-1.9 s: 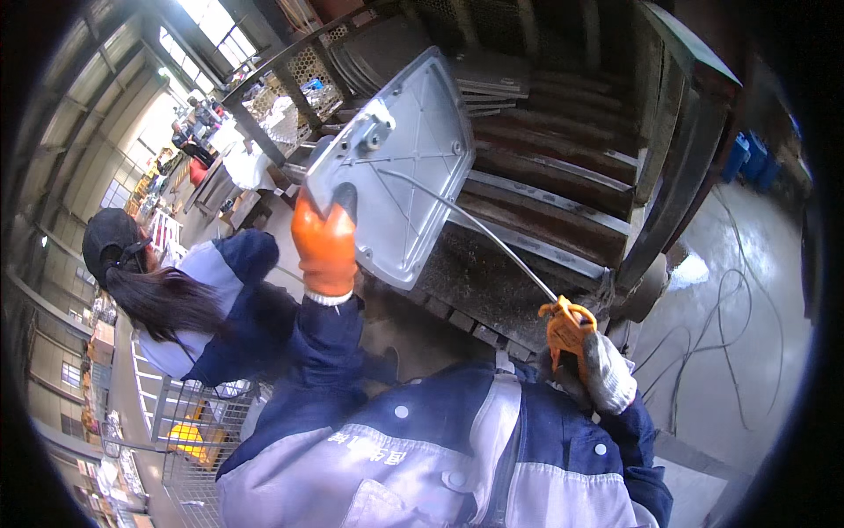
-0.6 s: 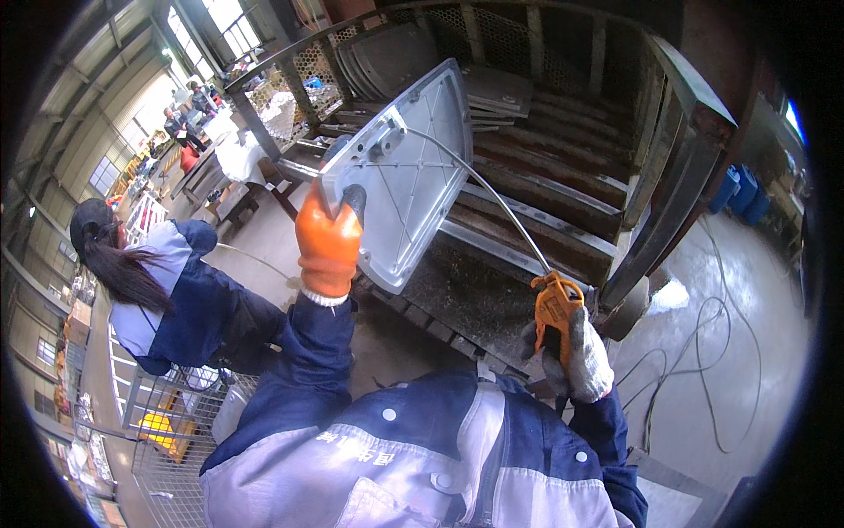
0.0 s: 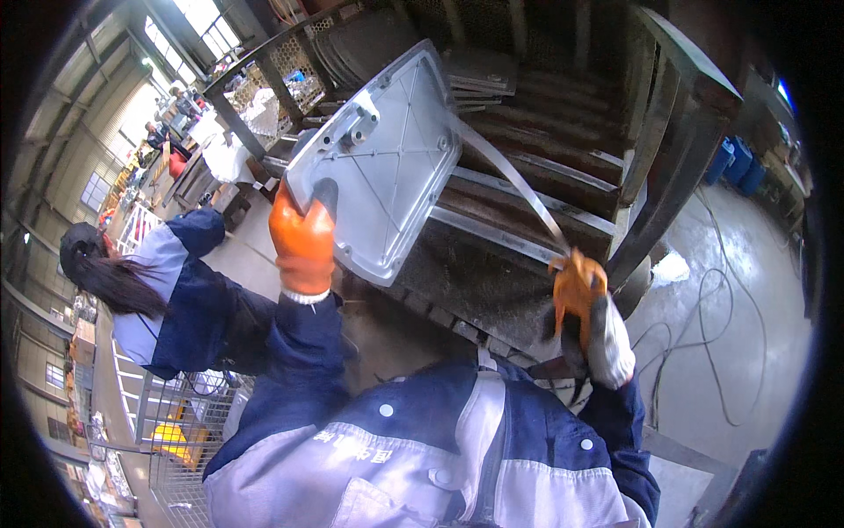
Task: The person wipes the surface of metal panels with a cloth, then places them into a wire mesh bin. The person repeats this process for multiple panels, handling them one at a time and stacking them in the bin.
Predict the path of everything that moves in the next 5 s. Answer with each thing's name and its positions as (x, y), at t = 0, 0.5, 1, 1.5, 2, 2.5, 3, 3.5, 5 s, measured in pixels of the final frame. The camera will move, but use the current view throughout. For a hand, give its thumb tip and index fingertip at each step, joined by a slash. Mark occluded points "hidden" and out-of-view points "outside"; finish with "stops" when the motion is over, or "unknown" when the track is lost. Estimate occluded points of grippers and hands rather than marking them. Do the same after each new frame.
orange air blow gun with long metal nozzle: (576, 280) (571, 300) (594, 331) (644, 274) (476, 366) (376, 413) (388, 396) (452, 353) (488, 365)
gray cast metal panel: (382, 165) (390, 166) (397, 165) (332, 323) (287, 515) outside outside hidden hidden
gray cast metal panel: (480, 70) (480, 70) (480, 70) (480, 70) (480, 70) (480, 70) (480, 70) (480, 70) (419, 133)
left hand: (327, 183)/(314, 159) (328, 182)/(317, 160) (340, 199)/(325, 164) (291, 380)/(264, 349) outside outside (420, 512)/(423, 513) (340, 400)/(342, 395) (423, 161)/(429, 147)
right hand: (596, 282)/(564, 269) (577, 325)/(574, 330) (599, 365)/(596, 355) (653, 290)/(619, 286) (469, 357)/(450, 360) (348, 413)/(364, 408) (379, 397)/(399, 396) (453, 355)/(454, 370) (480, 368)/(471, 380)

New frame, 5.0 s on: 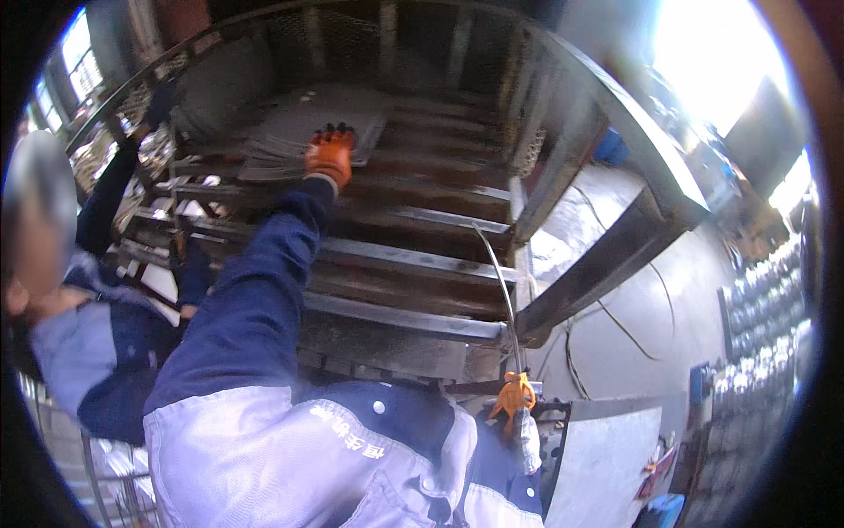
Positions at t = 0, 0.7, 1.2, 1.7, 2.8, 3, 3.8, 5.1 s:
orange air blow gun with long metal nozzle: (516, 393) (516, 370) (521, 407) (492, 311) (511, 309) (496, 277) (495, 367) (462, 347)
gray cast metal panel: (327, 121) (345, 180) (330, 186) (276, 292) (366, 308) (369, 289) (294, 300) (303, 313)
left hand: (340, 155)/(346, 136) (261, 205)/(249, 185) (245, 177)/(243, 164) (199, 327)/(180, 296) (363, 370)/(328, 358) (283, 344)/(279, 331) (213, 313)/(200, 289) (214, 319)/(199, 297)
right hand: (513, 402)/(499, 419) (519, 390)/(510, 402) (529, 412)/(510, 411) (501, 329)/(487, 340) (518, 329)/(519, 332) (497, 292)/(507, 303) (508, 380)/(484, 385) (475, 355)/(462, 378)

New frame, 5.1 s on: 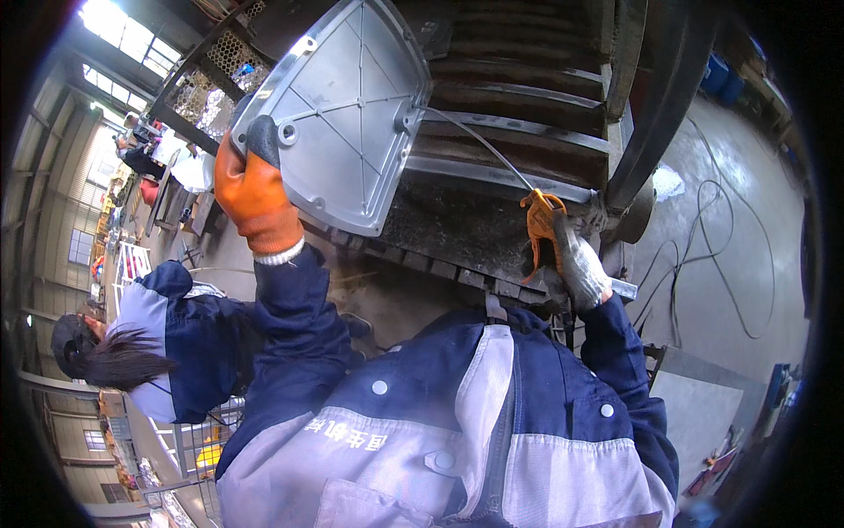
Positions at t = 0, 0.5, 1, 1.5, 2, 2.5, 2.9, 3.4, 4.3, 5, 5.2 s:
orange air blow gun with long metal nozzle: (543, 215) (564, 233) (583, 188) (559, 74) (375, 61) (319, 128) (333, 130) (380, 118) (452, 98) (427, 89) (434, 95)
gray cast metal panel: (343, 115) (341, 122) (327, 115) (302, 123) (240, 232) (323, 400) (364, 390) hidden hidden hidden hidden
gray cast metal panel: (435, 29) (435, 29) (435, 29) (435, 29) (435, 29) (435, 29) (435, 29) (435, 29) (435, 29) (350, 9) (361, 6)
left hand: (262, 121)/(257, 116) (282, 131)/(260, 117) (301, 159)/(288, 141) (286, 180)/(266, 167) (223, 251)/(196, 250) (301, 379)/(282, 380) (389, 337)/(387, 340) (347, 286)/(348, 285) (310, 37)/(307, 41) (323, 3)/(318, 7) (339, 11)/(335, 9)
right hand: (556, 222)/(544, 257) (580, 245)/(562, 261) (589, 213)/(581, 225) (557, 93)/(557, 65) (377, 53)/(370, 70) (308, 128)/(333, 136) (325, 128)/(354, 131) (386, 114)/(395, 131) (443, 121)/(446, 112) (419, 92)/(421, 105) (420, 100)/(434, 115)

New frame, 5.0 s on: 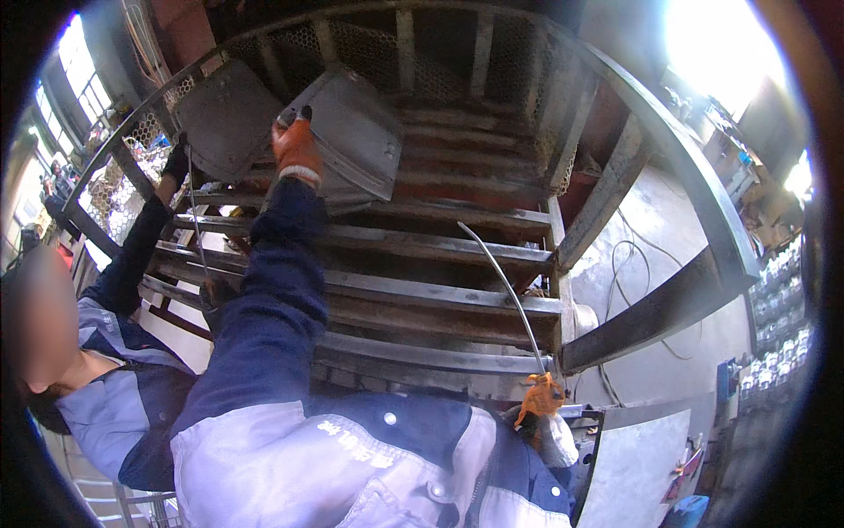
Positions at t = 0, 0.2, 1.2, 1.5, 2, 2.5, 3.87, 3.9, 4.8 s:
orange air blow gun with long metal nozzle: (541, 396) (548, 403) (511, 369) (597, 428) (561, 385) (517, 325) (554, 399) (553, 399) (546, 373)
gray cast metal panel: (346, 135) (371, 136) (304, 356) (394, 293) (402, 354) (381, 324) (336, 360) (335, 361) (327, 354)
left hand: (302, 114)/(286, 117) (332, 141)/(323, 134) (200, 396)/(197, 375) (334, 384)/(338, 353) (435, 416)/(415, 394) (290, 384)/(288, 365) (286, 422)/(242, 388) (286, 421)/(241, 387) (258, 417)/(228, 386)
right hand: (541, 413)/(527, 416) (544, 427)/(542, 427) (522, 389)/(520, 391) (615, 430)/(581, 417) (570, 396)/(546, 404) (524, 359)/(516, 348) (578, 411)/(545, 430) (576, 410)/(544, 432) (553, 392)/(547, 395)

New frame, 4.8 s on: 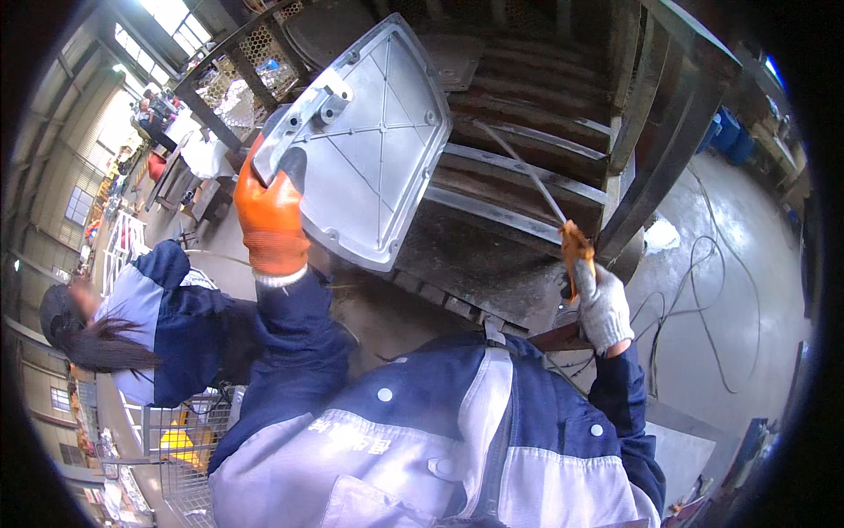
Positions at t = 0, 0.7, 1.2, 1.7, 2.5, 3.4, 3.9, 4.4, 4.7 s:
orange air blow gun with long metal nozzle: (575, 247) (672, 287) (624, 290) (438, 362) (403, 392) (559, 332) (581, 327) (574, 304) (562, 306)
gray cast metal panel: (365, 143) (450, 159) (306, 424) outside outside hidden hidden hidden hidden
gray cast metal panel: (455, 61) (455, 61) (455, 61) (455, 61) (455, 61) (455, 61) (455, 61) (455, 61) (431, 84)
left hand: (290, 155)/(280, 133) (438, 243)/(436, 199) (289, 463)/(263, 442) outside (358, 516)/(346, 519) (360, 332)/(366, 324) (365, 130)/(380, 124) (360, 113)/(353, 104) (362, 100)/(364, 97)
right hand: (578, 264)/(576, 281) (684, 299)/(662, 279) (595, 291)/(575, 265) (410, 366)/(413, 349) (401, 408)/(436, 402) (571, 345)/(548, 352) (580, 347)/(571, 356) (566, 323)/(558, 317) (558, 331)/(549, 329)

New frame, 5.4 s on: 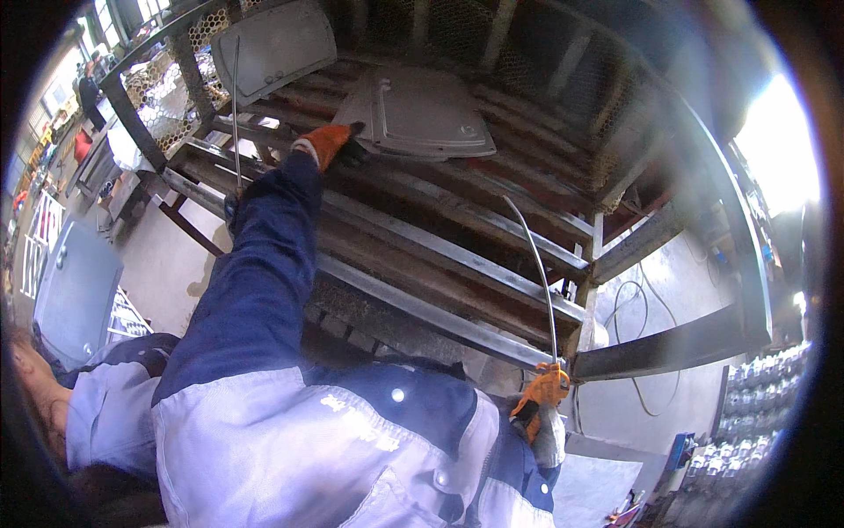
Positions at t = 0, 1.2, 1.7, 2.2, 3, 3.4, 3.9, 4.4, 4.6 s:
orange air blow gun with long metal nozzle: (545, 389) (548, 415) (549, 420) (509, 393) (550, 408) (550, 387) (569, 444) (542, 371) (528, 372)
gray cast metal panel: (422, 116) (436, 100) (403, 236) (330, 280) (444, 316) (431, 286) (380, 310) (397, 317) (402, 323)
left hand: (342, 142)/(347, 129) (386, 102)/(385, 92) (268, 206)/(280, 185) (195, 300)/(208, 258) (411, 372)/(384, 350) (325, 307)/(329, 295) (293, 328)/(276, 296) (308, 347)/(293, 317) (314, 357)/(299, 325)
right hand: (545, 405)/(530, 401) (550, 433)/(528, 435) (551, 422)/(543, 408) (523, 410)/(517, 412) (549, 428)/(538, 437) (562, 407)/(538, 407) (585, 446)/(556, 430) (547, 391)/(529, 393) (521, 409)/(523, 383)

